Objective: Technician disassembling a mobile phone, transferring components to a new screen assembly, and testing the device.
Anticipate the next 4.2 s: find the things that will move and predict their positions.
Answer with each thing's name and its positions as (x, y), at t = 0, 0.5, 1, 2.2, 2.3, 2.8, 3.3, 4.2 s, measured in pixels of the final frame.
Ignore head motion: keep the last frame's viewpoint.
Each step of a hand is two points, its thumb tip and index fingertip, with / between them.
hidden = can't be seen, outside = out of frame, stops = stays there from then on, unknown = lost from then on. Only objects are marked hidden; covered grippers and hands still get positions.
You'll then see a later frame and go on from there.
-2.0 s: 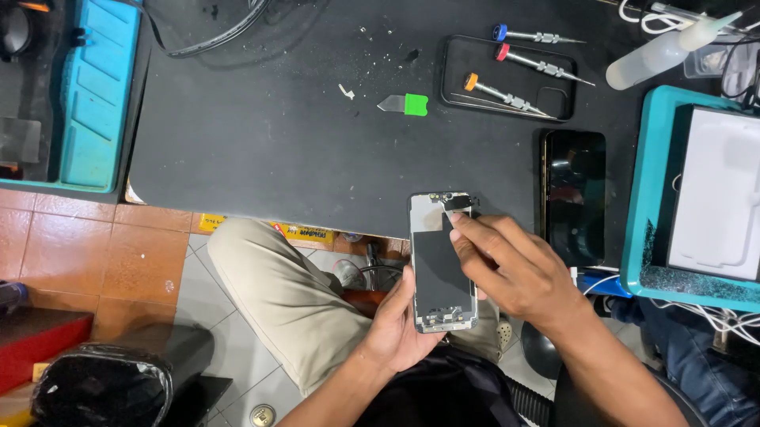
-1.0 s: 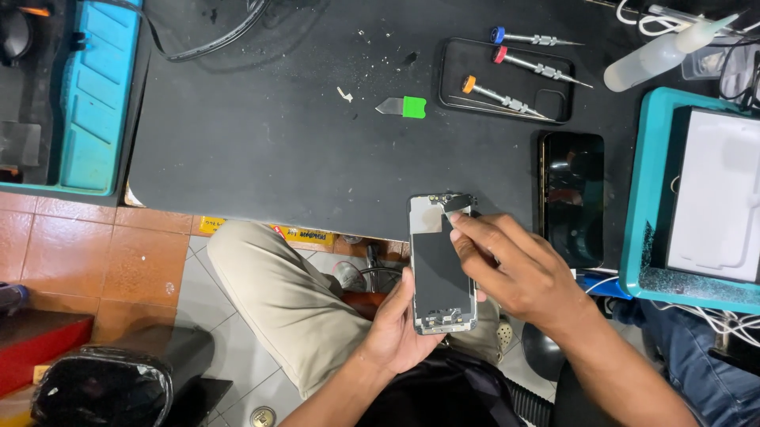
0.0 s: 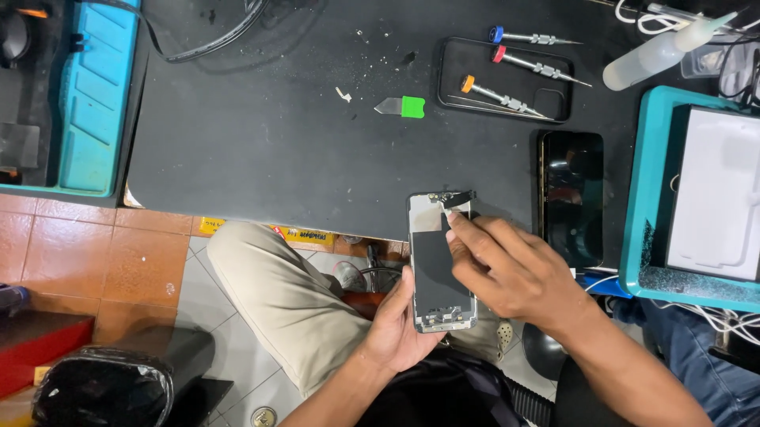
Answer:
right hand: (455, 236)/(470, 255) (464, 235)/(460, 232) (461, 235)/(457, 235) (453, 230)/(455, 235) (454, 227)/(454, 231) (453, 226)/(454, 233) (452, 225)/(453, 233) (448, 229)/(452, 240)

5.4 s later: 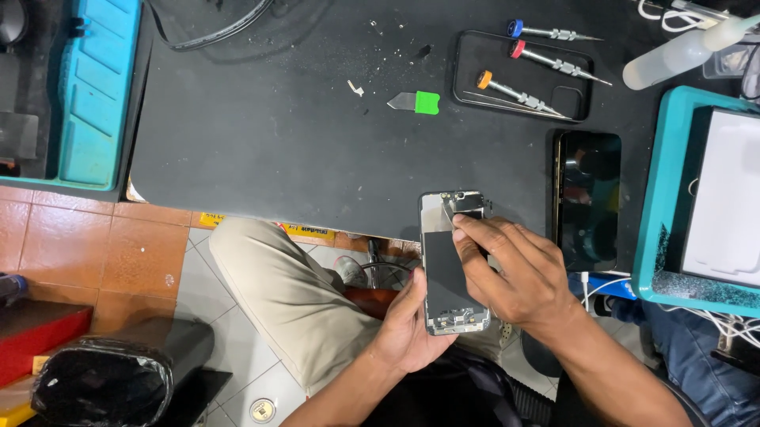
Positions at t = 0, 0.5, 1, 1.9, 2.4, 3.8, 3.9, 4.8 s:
detached phone screen assembly: (451, 263) (451, 263) (453, 267) (452, 287) (460, 301) (465, 315) (465, 315) (470, 323)
metal tweezers: (482, 254) (482, 253) (486, 253) (616, 247) (625, 259) (586, 315) (586, 315) (573, 320)
small black earpiece flex cable: (469, 203) (469, 203) (469, 205) (492, 249) (507, 267) (491, 250) stops
left hand: (424, 270)/(466, 258) (423, 271)/(463, 257) (424, 273)/(464, 257) (414, 292)/(475, 266) (420, 306)/(487, 281) (426, 335)/(475, 288) (424, 334)/(475, 293) (439, 353)/(477, 305)
right hand: (460, 230)/(461, 239) (461, 231)/(459, 236) (463, 229)/(467, 241) (556, 260)/(573, 239) (559, 273)/(572, 243) (533, 322)/(535, 287) (540, 330)/(533, 286) (549, 305)/(516, 261)

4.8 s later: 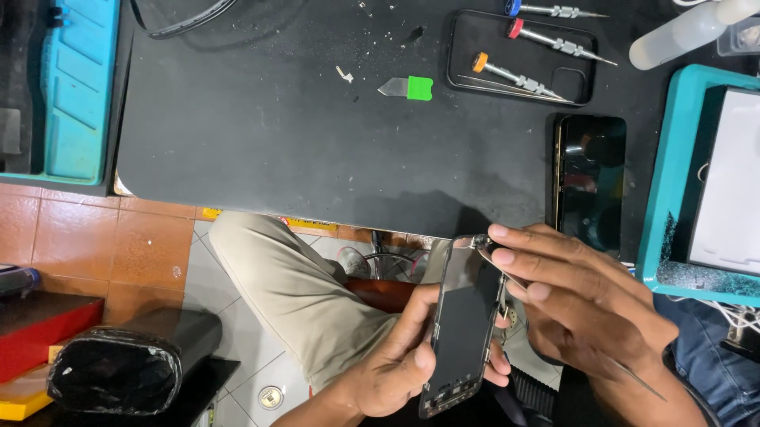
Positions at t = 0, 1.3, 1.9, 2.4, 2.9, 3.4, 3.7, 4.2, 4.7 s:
detached phone screen assembly: (463, 323) (459, 326) (454, 330) (456, 331) (462, 336) (462, 335) (460, 332) (403, 284) (172, 122)
metal tweezers: (570, 320) (571, 323) (550, 344) (552, 354) (559, 345) (565, 332) (601, 285) (640, 218) (568, 217)
small black earpiece flex cable: (486, 244) (487, 250) (483, 249) (486, 251) (491, 257) (488, 255) (491, 247) (537, 215) (485, 193)
left hand: (429, 354)/(472, 303) (416, 354)/(464, 291) (401, 349)/(463, 284) (404, 353)/(468, 287) (412, 361)/(477, 296) (413, 356)/(472, 289) (409, 353)/(473, 295) (343, 299)/(431, 262) (149, 130)/(118, 96)
right hand: (546, 304)/(512, 258) (530, 325)/(553, 302) (502, 346)/(510, 325) (514, 337)/(503, 322) (529, 342)/(511, 305) (542, 314)/(531, 283) (559, 283)/(559, 257) (599, 214)/(611, 207) (520, 201)/(536, 200)

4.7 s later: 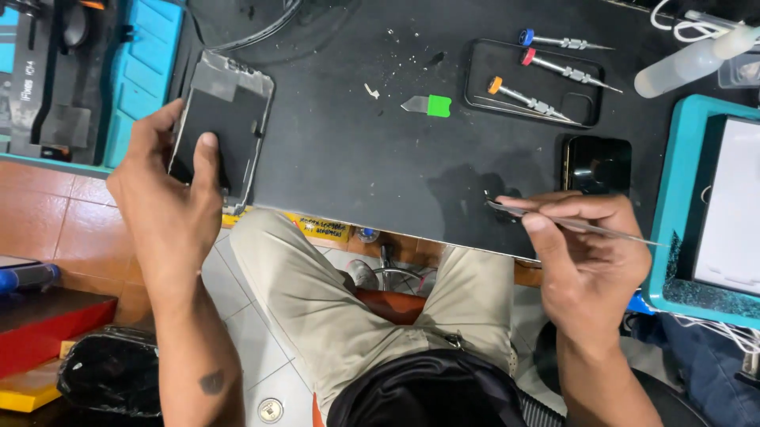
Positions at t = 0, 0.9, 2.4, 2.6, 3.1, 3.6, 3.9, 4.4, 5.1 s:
metal tweezers: (576, 224) (710, 299) (659, 173) (656, 179) stops
small black earpiece flex cable: (500, 206) (602, 265) (341, 108) (340, 108) (347, 113) stops
gold-edged smartphone: (596, 178) (596, 178) (596, 178) (596, 178) (597, 199) (554, 209) (561, 223) (548, 234) (536, 302)
white charging cable: (569, 284) (569, 284) (569, 284) (569, 284) (575, 288) (584, 293) (590, 297) (564, 313) (584, 398)
left hand: (205, 135)/(182, 106) (542, 308)/(540, 278) (329, 109)/(336, 97) (325, 111)/(332, 100) (320, 116)/(313, 100) (320, 117)/(311, 103) (293, 156)/(272, 149) (491, 277)/(511, 270) (511, 320)/(561, 275)
right hand: (533, 214)/(548, 214) (670, 293)/(688, 288) (660, 195)/(673, 174) (624, 271)/(648, 263) (570, 208)/(640, 177) (533, 239)/(590, 190) (559, 304)/(629, 266) (560, 314)/(571, 314) (553, 380)/(568, 382)

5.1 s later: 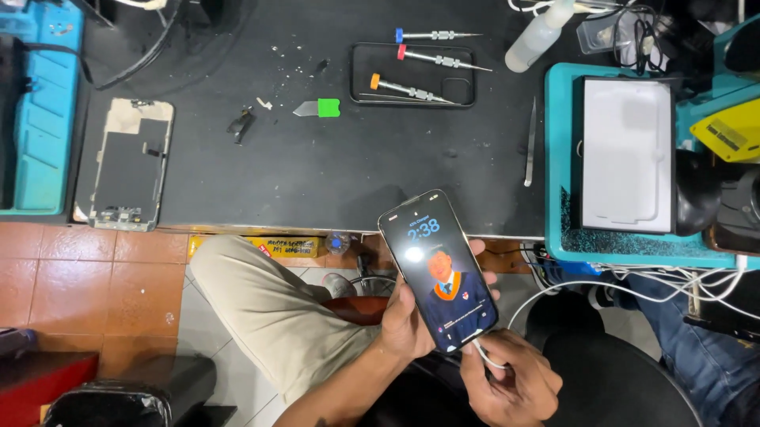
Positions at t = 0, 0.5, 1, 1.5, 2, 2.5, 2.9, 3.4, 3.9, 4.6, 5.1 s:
gold-edged smartphone: (438, 270) (399, 216) (391, 223) (389, 245) (391, 262) (391, 263) (394, 261) (398, 260) (398, 265) (418, 215) (410, 223)
white charging cable: (480, 349) (499, 265) (470, 246) (509, 285) stops
left hand: (408, 289)/(461, 242) (353, 213)/(391, 207) (349, 222)/(404, 187) (343, 238)/(408, 208) (343, 254)/(416, 227) (342, 256)/(416, 229) (345, 253)/(420, 233) (345, 255)/(420, 223) (352, 270)/(393, 215) (371, 210)/(399, 183) (432, 255)/(410, 219)
right hand: (466, 341)/(480, 341) (470, 318)/(496, 273) (465, 290)/(483, 250) (470, 308)/(473, 287) (472, 307)/(495, 266) (433, 313)/(453, 269) (424, 308)/(446, 263) (396, 315)/(416, 244) (395, 294)/(412, 224) (434, 293)/(455, 231) (419, 307)/(435, 255)

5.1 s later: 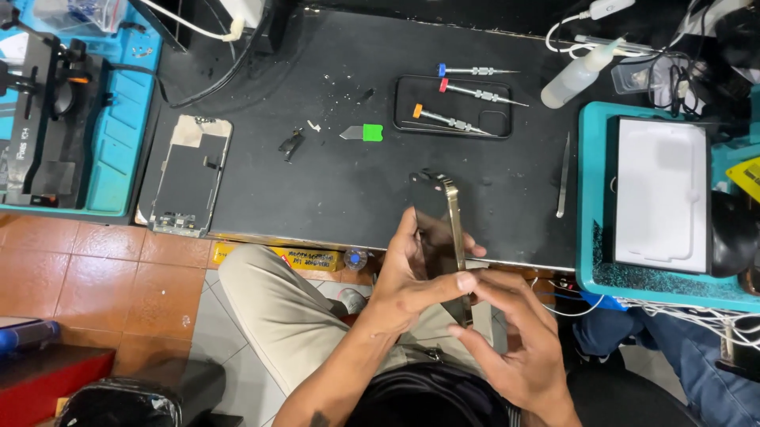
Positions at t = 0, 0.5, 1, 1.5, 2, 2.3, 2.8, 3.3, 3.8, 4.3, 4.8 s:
gold-edged smartphone: (444, 247) (436, 268) (440, 274) (438, 274) (438, 275) (439, 266) (443, 222) (408, 210) (404, 208) (403, 211) (399, 203)
left hand: (471, 279)/(448, 243) (457, 299)/(454, 203) (462, 299)/(422, 197) (444, 273)/(422, 200) (409, 257)/(422, 197) (441, 248)/(425, 187) (465, 268)/(443, 166) (433, 247)/(456, 171) (435, 244)/(451, 172) (447, 193)/(443, 172) (407, 163)/(417, 156)
right hand: (451, 329)/(470, 280) (451, 341)/(449, 279) (451, 350)/(452, 282) (444, 346)/(446, 278) (446, 342)/(448, 275) (431, 339)/(438, 273) (439, 331)/(462, 270) (475, 270)/(506, 211) (469, 263)/(507, 193) (440, 233)/(458, 222) (439, 220)/(437, 216)

